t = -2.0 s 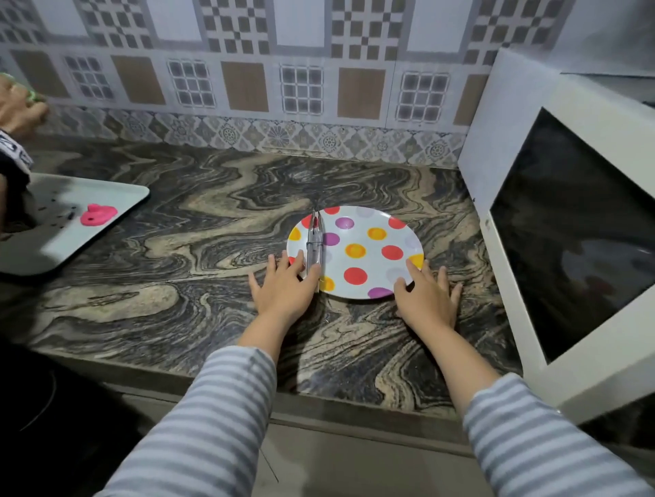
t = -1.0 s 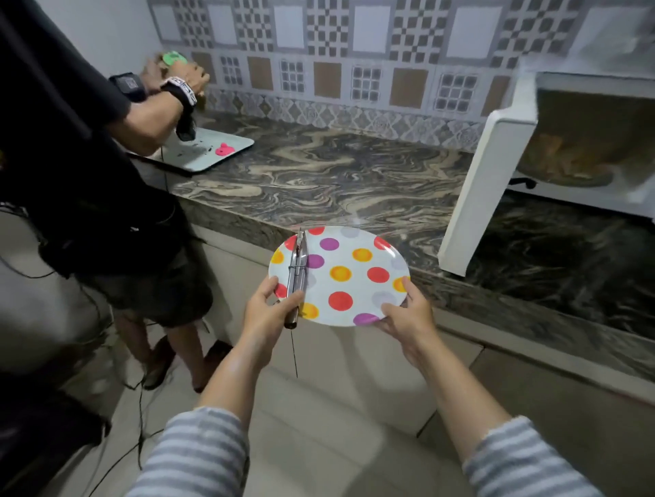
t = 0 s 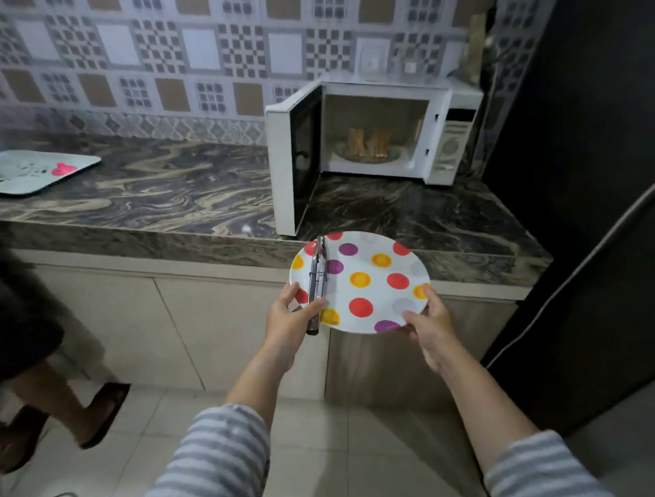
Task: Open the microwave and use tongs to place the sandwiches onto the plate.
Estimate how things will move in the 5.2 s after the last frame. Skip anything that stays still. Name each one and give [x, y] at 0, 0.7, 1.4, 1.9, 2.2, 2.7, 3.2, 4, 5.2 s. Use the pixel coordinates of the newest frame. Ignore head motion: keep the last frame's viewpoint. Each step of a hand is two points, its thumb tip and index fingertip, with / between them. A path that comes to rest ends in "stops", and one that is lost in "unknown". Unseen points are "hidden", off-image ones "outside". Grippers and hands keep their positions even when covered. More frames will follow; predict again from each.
polka dot plate: [359, 282] [401, 206] [391, 202] stops
metal tongs: [317, 284] [375, 204] [370, 198] [373, 199] [376, 200] [386, 200] [392, 201] [390, 189] [363, 145]
left hand: [325, 299]/[298, 280] [384, 214]/[372, 218] [379, 204]/[358, 207] [355, 197]/[365, 177] [362, 199]/[377, 189] [380, 204]/[382, 195] [382, 205]/[383, 196] [372, 193]/[357, 188] [363, 199]/[352, 184]
right hand: [398, 308]/[418, 282] [434, 217]/[446, 204] [422, 210]/[424, 201] [378, 202]/[384, 197] [376, 209]/[380, 209] [393, 208]/[392, 200] [409, 205]/[409, 202] [401, 195]/[402, 195] [366, 148]/[375, 143]

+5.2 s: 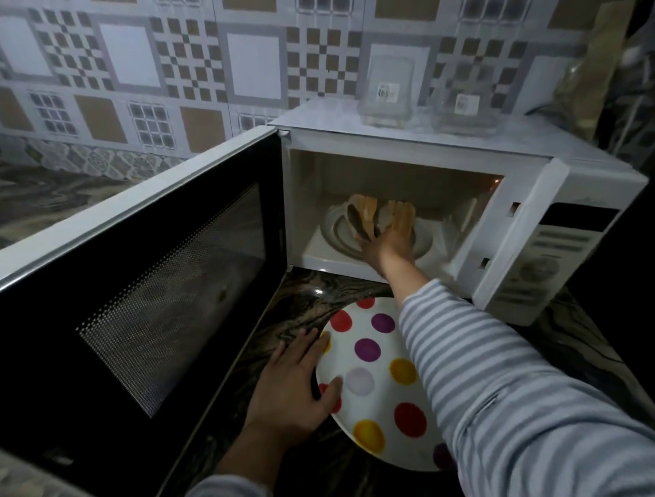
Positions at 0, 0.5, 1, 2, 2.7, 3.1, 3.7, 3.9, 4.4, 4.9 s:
metal tongs: [363, 232] [396, 295] [406, 404] [413, 245] [408, 241] [462, 322] [460, 395] [475, 411] [523, 493] [423, 490]
triangular sandwich: [363, 213] [385, 268] [385, 361] [387, 367] stops
triangular sandwich: [401, 218] [401, 218] [401, 218] [401, 224] [398, 222] [439, 294] [431, 353] [436, 358] stops
left hand: [342, 375]/[328, 324] [343, 382]/[328, 329] [342, 387]/[327, 330] [343, 381]/[328, 329] [343, 378]/[329, 327] [345, 385]/[329, 330] [344, 386]/[327, 330] [346, 386]/[327, 329] [455, 492]/[442, 383] [380, 476]/[375, 435]
right hand: [368, 238]/[388, 226] [397, 313]/[406, 327] [410, 426]/[430, 418] [402, 246]/[416, 268] [404, 245]/[412, 264] [465, 343]/[477, 364] [466, 419]/[474, 413] [480, 446]/[494, 431] outside/[538, 496] outside/[468, 457]

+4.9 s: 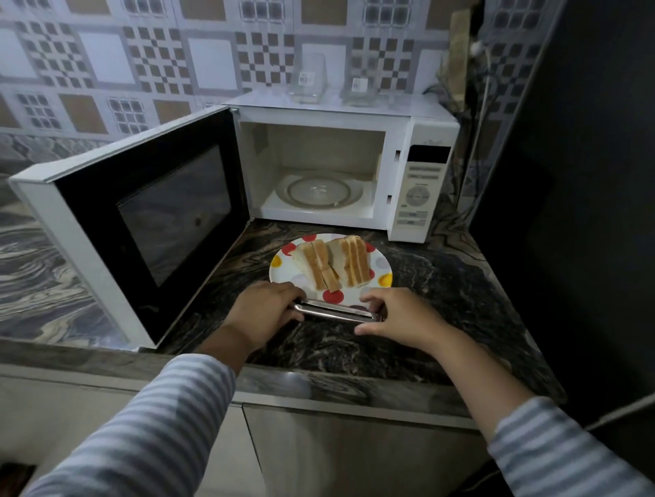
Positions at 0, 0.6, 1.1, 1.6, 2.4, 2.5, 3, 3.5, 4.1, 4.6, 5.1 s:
polka dot plate: [331, 275] [331, 275] [331, 275] [331, 275] [331, 276] [333, 280] [318, 402] outside outside outside [54, 245]
metal tongs: [325, 309] [311, 298] [298, 279] [299, 285] [299, 285] [295, 289] [251, 448] outside outside outside outside
triangular sandwich: [316, 263] [316, 263] [316, 263] [316, 263] [315, 262] [316, 265] [282, 391] outside outside outside [25, 232]
triangular sandwich: [351, 260] [351, 260] [351, 260] [351, 260] [350, 267] [354, 270] [342, 385] outside outside outside [69, 235]
left hand: [305, 314]/[303, 295] [302, 302]/[301, 283] [287, 285]/[268, 263] [285, 284]/[278, 263] [294, 269]/[284, 260] [300, 277]/[285, 268] [253, 407]/[224, 375] outside outside outside outside
right hand: [351, 330]/[357, 297] [310, 313]/[320, 284] [309, 294]/[318, 287] [382, 274]/[388, 264] [376, 283]/[384, 272] [378, 286]/[390, 272] [373, 409]/[374, 350] outside/[259, 473] outside/[41, 441] [19, 343]/[58, 289] [100, 258]/[123, 226]

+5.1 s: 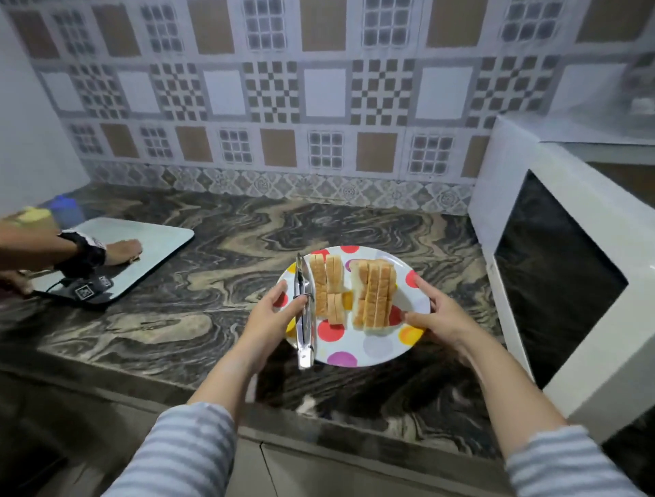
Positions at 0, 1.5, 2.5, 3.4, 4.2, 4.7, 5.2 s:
polka dot plate: [352, 303] [350, 279] stops
metal tongs: [304, 309] [318, 294] [318, 294] [318, 294] hidden hidden hidden
triangular sandwich: [327, 288] [338, 278] [338, 278] [338, 278] hidden hidden hidden
white microwave door with dark window: [563, 282] [563, 282] [560, 298] [648, 278] [612, 232] [601, 222] [602, 223]
left hand: [307, 297]/[286, 280] [302, 282]/[299, 275] [552, 392]/[496, 296] outside outside outside outside
right hand: [403, 321]/[407, 281] [399, 304]/[413, 285] [613, 376]/[623, 284] outside outside outside outside

